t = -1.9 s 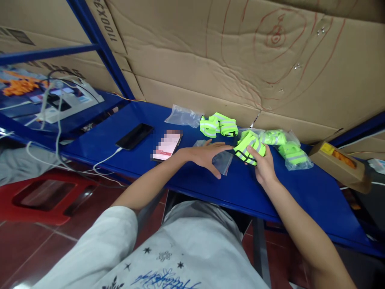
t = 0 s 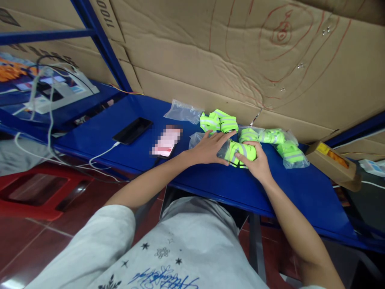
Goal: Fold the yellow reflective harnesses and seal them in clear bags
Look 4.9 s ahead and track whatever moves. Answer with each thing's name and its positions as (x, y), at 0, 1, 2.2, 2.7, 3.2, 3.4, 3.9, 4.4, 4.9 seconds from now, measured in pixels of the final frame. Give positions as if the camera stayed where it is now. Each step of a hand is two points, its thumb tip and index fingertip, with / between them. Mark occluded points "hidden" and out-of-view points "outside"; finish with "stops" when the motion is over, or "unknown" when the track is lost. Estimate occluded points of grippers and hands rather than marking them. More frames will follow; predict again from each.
yellow reflective harness: (241, 154) (237, 156) (234, 153) (232, 154) (235, 149) (236, 148) (233, 144) (231, 146) (231, 148)
left hand: (228, 165)/(235, 133) (230, 170)/(236, 144) (228, 170)/(244, 142) (230, 169)/(242, 136) (229, 163)/(245, 141) (231, 163)/(246, 140) (236, 158)/(237, 128) (233, 160)/(237, 131) (233, 162)/(239, 133)
right hand: (236, 154)/(243, 146) (234, 155)/(239, 147) (233, 153)/(241, 146) (232, 161)/(238, 150) (235, 150)/(243, 145) (238, 148)/(244, 142) (236, 153)/(240, 142) (231, 153)/(234, 146) (234, 153)/(232, 142)

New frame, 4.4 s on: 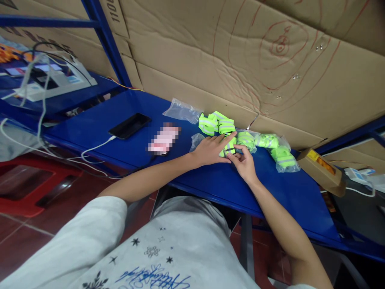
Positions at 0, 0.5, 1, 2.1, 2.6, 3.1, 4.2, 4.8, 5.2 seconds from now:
yellow reflective harness: (228, 147) (227, 149) (226, 152) (204, 151) (209, 159) (218, 151) (219, 154) (217, 150) (215, 149)
clear plastic bag: (202, 144) (201, 142) (202, 143) (204, 150) (213, 157) (220, 149) (220, 152) (219, 148) (217, 147)
left hand: (229, 161)/(234, 133) (229, 163)/(236, 135) (229, 163)/(237, 137) (231, 175)/(257, 166) (224, 158)/(221, 154) (232, 146)/(230, 144) (233, 141)/(234, 139) (229, 125)/(232, 135) (226, 122)/(228, 132)
right hand: (227, 154)/(231, 148) (231, 154)/(229, 143) (240, 150)/(234, 145) (219, 177)/(215, 163) (234, 154)/(227, 152) (242, 147)/(238, 146) (242, 146)/(241, 143) (240, 145)/(241, 148) (241, 145)/(240, 149)

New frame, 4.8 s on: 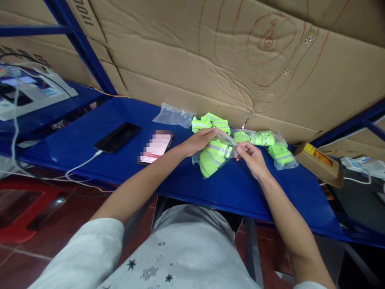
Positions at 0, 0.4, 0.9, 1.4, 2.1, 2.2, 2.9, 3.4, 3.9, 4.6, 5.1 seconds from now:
yellow reflective harness: (214, 156) (211, 155) (214, 158) (213, 159) (212, 162) (212, 162) (213, 165) (215, 169) (215, 178) (228, 171) (257, 127)
clear plastic bag: (215, 153) (213, 151) (216, 155) (214, 156) (213, 159) (214, 159) (214, 162) (217, 166) (219, 175) (232, 167) (258, 125)
left hand: (223, 129)/(227, 138) (220, 125)/(223, 135) (222, 128)/(226, 138) (220, 126)/(221, 138) (227, 143)/(226, 142) (228, 143)/(227, 144) (227, 140)/(228, 147) (230, 147)/(233, 148) (232, 162)/(235, 144) (237, 167)/(235, 156) (223, 134)/(226, 127)
right hand: (237, 148)/(238, 150) (237, 148)/(237, 152) (236, 149)/(238, 154) (235, 151)/(235, 151) (233, 152)/(233, 153) (233, 152)/(234, 154) (232, 154)/(234, 155) (231, 154)/(231, 153) (230, 154)/(231, 157) (250, 141)/(245, 146) (254, 138)/(250, 140)

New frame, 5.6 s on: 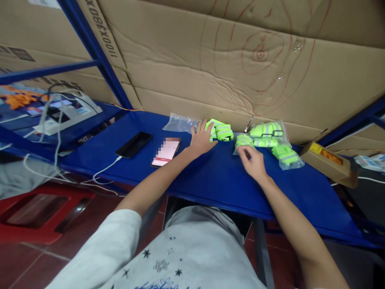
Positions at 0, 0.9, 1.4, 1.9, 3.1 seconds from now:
yellow reflective harness: (218, 131) (212, 134) (208, 163) (224, 172) (222, 176)
left hand: (215, 142)/(214, 124) (211, 117)/(213, 113) (210, 162)/(212, 157) (228, 158)/(237, 149) (227, 161)/(233, 152)
right hand: (238, 150)/(235, 150) (222, 164)/(225, 145) (226, 161)/(225, 152) (240, 147)/(236, 151) (240, 148)/(237, 149)

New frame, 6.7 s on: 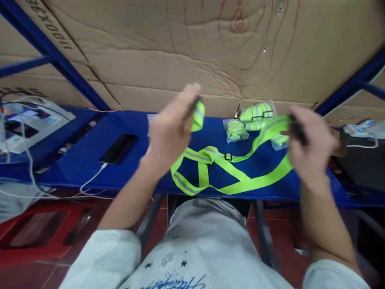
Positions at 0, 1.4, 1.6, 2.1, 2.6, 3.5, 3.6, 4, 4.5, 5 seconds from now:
yellow reflective harness: (226, 162) (224, 156) (221, 154) (220, 156) (219, 164) stops
left hand: (189, 113)/(201, 88) (226, 137)/(209, 86) (221, 144)/(224, 114) (210, 127)/(211, 126) (210, 129)/(211, 136) (222, 135)/(227, 132) (221, 132)/(227, 130) (220, 135)/(222, 123) (223, 135)/(222, 127) (223, 138)/(221, 123)

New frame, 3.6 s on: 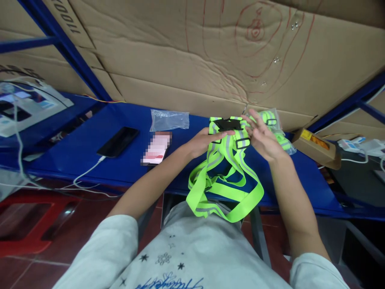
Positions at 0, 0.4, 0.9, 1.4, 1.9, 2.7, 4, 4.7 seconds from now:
yellow reflective harness: (226, 167) (224, 164) (225, 164) (225, 167) (227, 164) (225, 157) (279, 104) (271, 107)
left hand: (229, 135)/(234, 133) (228, 137)/(229, 126) (231, 138)/(230, 130) (231, 141)/(229, 126) (231, 138)/(232, 130) (234, 143)/(237, 135) (211, 149)/(210, 153) (250, 132)/(254, 113)

